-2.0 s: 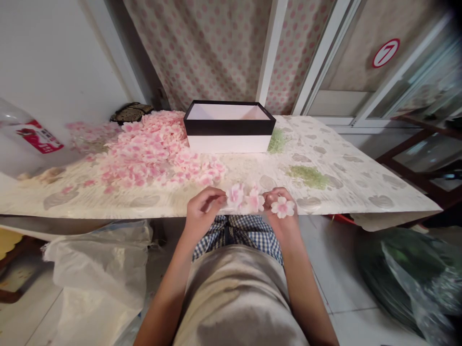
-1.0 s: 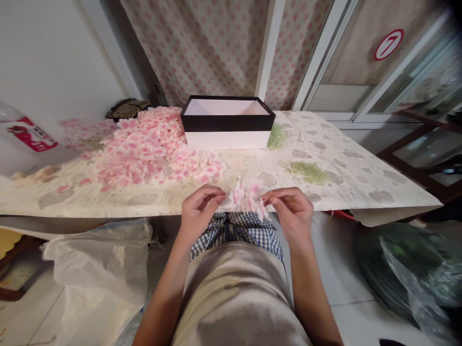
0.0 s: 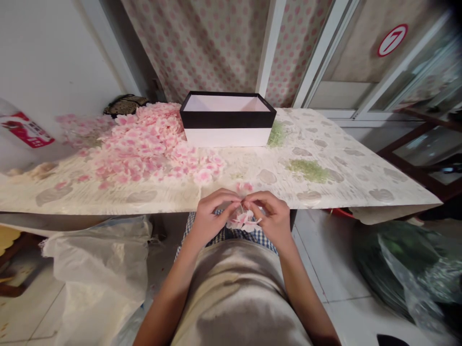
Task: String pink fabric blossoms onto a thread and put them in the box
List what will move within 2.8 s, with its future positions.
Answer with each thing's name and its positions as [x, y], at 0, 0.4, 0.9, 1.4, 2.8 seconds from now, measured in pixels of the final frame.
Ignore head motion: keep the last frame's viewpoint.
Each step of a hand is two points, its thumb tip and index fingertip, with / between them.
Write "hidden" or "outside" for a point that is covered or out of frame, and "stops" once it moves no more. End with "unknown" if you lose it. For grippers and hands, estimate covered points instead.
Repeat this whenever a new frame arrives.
pink fabric blossoms on a thread: [243, 219] [242, 220] [243, 222] [245, 219] [265, 206]
left hand: [239, 205]/[243, 203] [240, 205]/[244, 203] [240, 203]/[240, 202] [244, 199]/[240, 202] [242, 209]/[247, 191]
right hand: [247, 202]/[245, 204] [244, 205]/[244, 204] [243, 204]/[242, 206] [247, 201]/[246, 202] [252, 196]/[253, 194]

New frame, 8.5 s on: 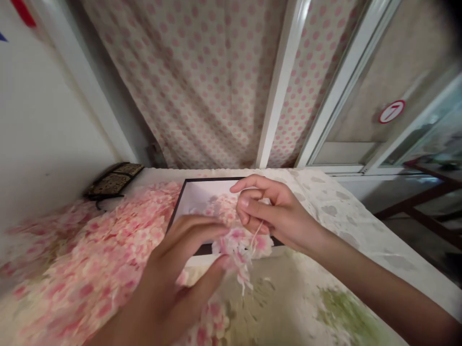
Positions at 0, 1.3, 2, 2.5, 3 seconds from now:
pink fabric blossoms on a thread: [242, 248] [263, 267] [249, 287] [303, 279] [273, 267]
right hand: [239, 199]/[235, 194] [278, 263]/[268, 245] [275, 305]/[266, 310] [320, 274]/[311, 284] [280, 244]/[277, 260]

